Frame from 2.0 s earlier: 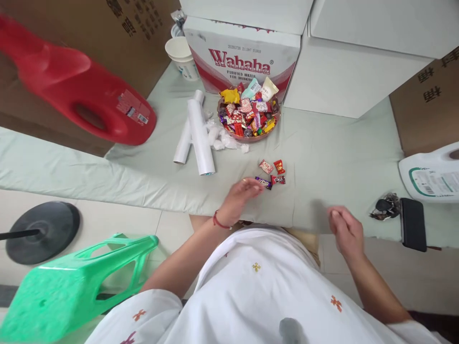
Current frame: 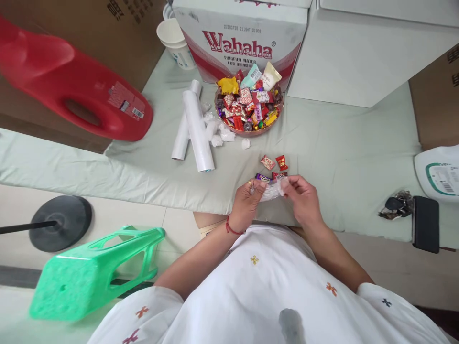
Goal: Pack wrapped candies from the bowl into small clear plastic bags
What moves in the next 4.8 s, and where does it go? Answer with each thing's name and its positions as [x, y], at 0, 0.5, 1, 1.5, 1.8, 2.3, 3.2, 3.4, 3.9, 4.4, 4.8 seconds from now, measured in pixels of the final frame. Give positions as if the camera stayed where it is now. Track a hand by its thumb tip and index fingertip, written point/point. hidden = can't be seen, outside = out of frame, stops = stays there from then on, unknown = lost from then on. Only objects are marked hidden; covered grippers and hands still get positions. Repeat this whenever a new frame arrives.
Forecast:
small clear plastic bag: [273, 189] [268, 190] [277, 189] [281, 180] [282, 175] [285, 168] [274, 192] [280, 185] [286, 200] [277, 195] [286, 199]
left hand: [267, 181]/[266, 190] [261, 181]/[263, 188] [261, 181]/[257, 193] [260, 188]/[255, 194] [264, 190]/[264, 192] [275, 200]/[278, 197] [269, 197]/[268, 199] [270, 197]/[269, 202] [284, 198]/[281, 201] [288, 206]/[290, 211] [285, 206]/[287, 212]
right hand: [282, 183]/[282, 184] [277, 190]/[278, 187] [282, 195]/[296, 171] [325, 172]/[327, 172] [284, 188]/[284, 196] [277, 185]/[280, 195] [277, 188]/[277, 191] [286, 189]/[288, 191] [296, 205]/[297, 208] [287, 212]/[287, 207] [295, 205]/[292, 207]

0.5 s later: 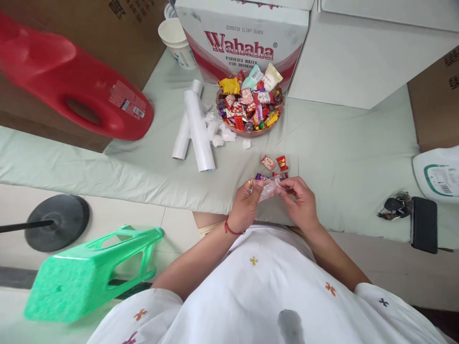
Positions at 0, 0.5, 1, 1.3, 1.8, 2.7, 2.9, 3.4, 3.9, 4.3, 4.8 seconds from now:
small clear plastic bag: [270, 189] [278, 189] [283, 180] [284, 175] [286, 168] [275, 191] [281, 185] [287, 199] [278, 194] [287, 199] [291, 205]
left hand: [263, 180]/[264, 188] [263, 180]/[258, 192] [261, 187]/[256, 193] [265, 189]/[265, 191] [276, 199]/[279, 197] [270, 197]/[269, 198] [271, 197]/[270, 201] [285, 198]/[282, 201] [289, 205]/[290, 210] [286, 205]/[288, 211] [282, 209]/[283, 213]
right hand: [278, 189]/[279, 186] [283, 194]/[297, 171] [326, 171]/[328, 172] [285, 188]/[285, 195] [279, 184]/[281, 194] [279, 188]/[278, 190] [287, 189]/[289, 191] [297, 204]/[298, 207] [288, 211]/[288, 206] [296, 205]/[293, 206] [322, 197]/[303, 197]

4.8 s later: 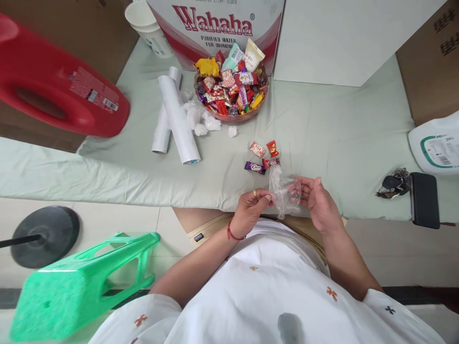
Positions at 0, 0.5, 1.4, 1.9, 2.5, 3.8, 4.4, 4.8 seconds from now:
small clear plastic bag: [283, 191] [279, 189] [297, 193] [297, 196] [290, 197] [290, 193] [295, 189] [299, 192]
left hand: [272, 195]/[275, 200] [272, 204]/[274, 210] [295, 193]/[288, 194] [281, 187]/[277, 190] [280, 183]/[273, 185] [276, 186]/[267, 188] [297, 188]/[291, 197] [297, 189]/[286, 195]
right hand: [314, 178]/[295, 182] [300, 174]/[286, 182] [284, 189]/[287, 187] [294, 186]/[294, 187] [297, 180]/[296, 187] [303, 180]/[300, 184] [314, 185]/[309, 190] [324, 180]/[318, 186]

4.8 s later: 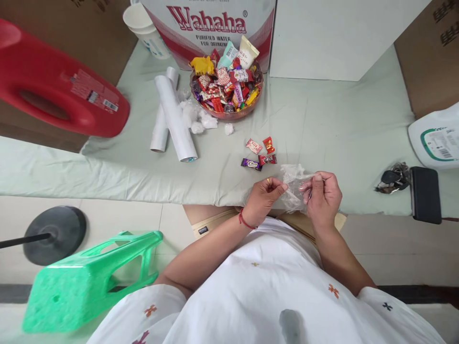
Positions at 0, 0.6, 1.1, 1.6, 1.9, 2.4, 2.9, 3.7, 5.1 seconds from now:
small clear plastic bag: [294, 187] [297, 186] [297, 183] [287, 188] [277, 190] [284, 201] [283, 197] [277, 188] [300, 180]
left hand: [291, 184]/[282, 191] [272, 184]/[266, 186] [289, 187]/[279, 190] [259, 172]/[251, 175] [249, 164]/[242, 171] [271, 191]/[279, 178] [266, 195]/[264, 186] [247, 167]/[247, 180] [269, 164]/[268, 168]
right hand: [318, 174]/[313, 181] [332, 170]/[329, 177] [331, 169]/[327, 180] [324, 167]/[322, 173] [311, 192]/[310, 195] [289, 196]/[275, 187] [293, 186]/[291, 183] [297, 175]/[300, 175] [317, 159]/[324, 138]

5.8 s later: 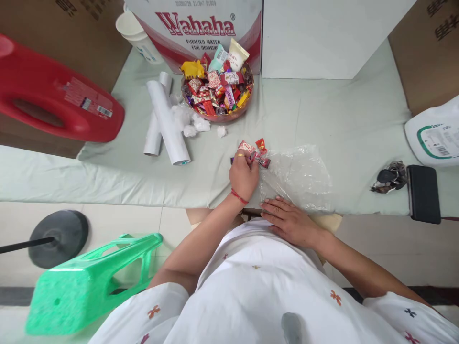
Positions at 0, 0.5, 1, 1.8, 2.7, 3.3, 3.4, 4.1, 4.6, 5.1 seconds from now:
small clear plastic bag: [296, 179] [297, 181] [286, 192] [274, 186] stops
purple wrapped candy: [232, 161] [232, 161] [232, 161] [232, 161] [232, 161] [232, 161] [232, 161] [232, 161] [232, 152] [285, 136]
white and orange wrapped candy: [246, 147] [246, 147] [246, 147] [246, 147] [246, 147] [246, 147] [246, 147] hidden hidden [281, 149]
red and gold wrapped candy: [260, 145] [260, 145] [260, 145] [286, 139] [285, 183] stops
dark red wrapped candy: [262, 161] [262, 161] [262, 161] [262, 161] [267, 132] [284, 174] [284, 174] [285, 179] stops
left hand: [253, 161]/[252, 158] [273, 182]/[274, 179] [271, 201]/[273, 185] [269, 200]/[270, 179] stops
right hand: [270, 227]/[259, 217] [275, 234]/[265, 224] [272, 155]/[274, 141] [276, 137]/[278, 132] [275, 134]/[268, 133] [287, 176]/[290, 178] [290, 178]/[290, 178] [237, 159]/[234, 146] [235, 153]/[236, 146] [274, 148]/[277, 148]

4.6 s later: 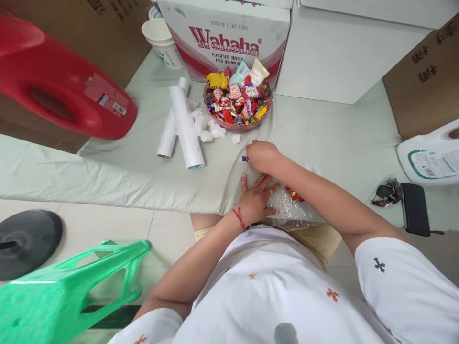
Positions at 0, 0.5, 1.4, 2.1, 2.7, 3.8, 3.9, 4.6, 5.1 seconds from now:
small clear plastic bag: [293, 206] [293, 206] [293, 206] [300, 192] [304, 192] [311, 199] [311, 198] [298, 191] [298, 195]
purple wrapped candy: [246, 159] [299, 148] [305, 199] [302, 204] [302, 204] [302, 204] [302, 204] [302, 199] [300, 197]
white and orange wrapped candy: hidden [292, 160] [293, 200] [292, 203] [292, 203] [292, 203] [292, 203] [285, 198] [286, 199]
left hand: [276, 211]/[280, 185] [276, 210]/[280, 185] [276, 210]/[280, 185] [257, 180]/[271, 177] [279, 168]/[279, 171] [305, 198]/[305, 198] [304, 194]/[304, 194] [282, 174]/[287, 174] [284, 189]/[281, 184]
right hand: [249, 160]/[249, 154] [290, 159]/[291, 159] [299, 202]/[298, 191] [279, 221]/[271, 217] [314, 224]/[312, 223] [321, 186]/[322, 187] [322, 186]/[323, 188] [298, 208]/[293, 210] [314, 210]/[308, 207]

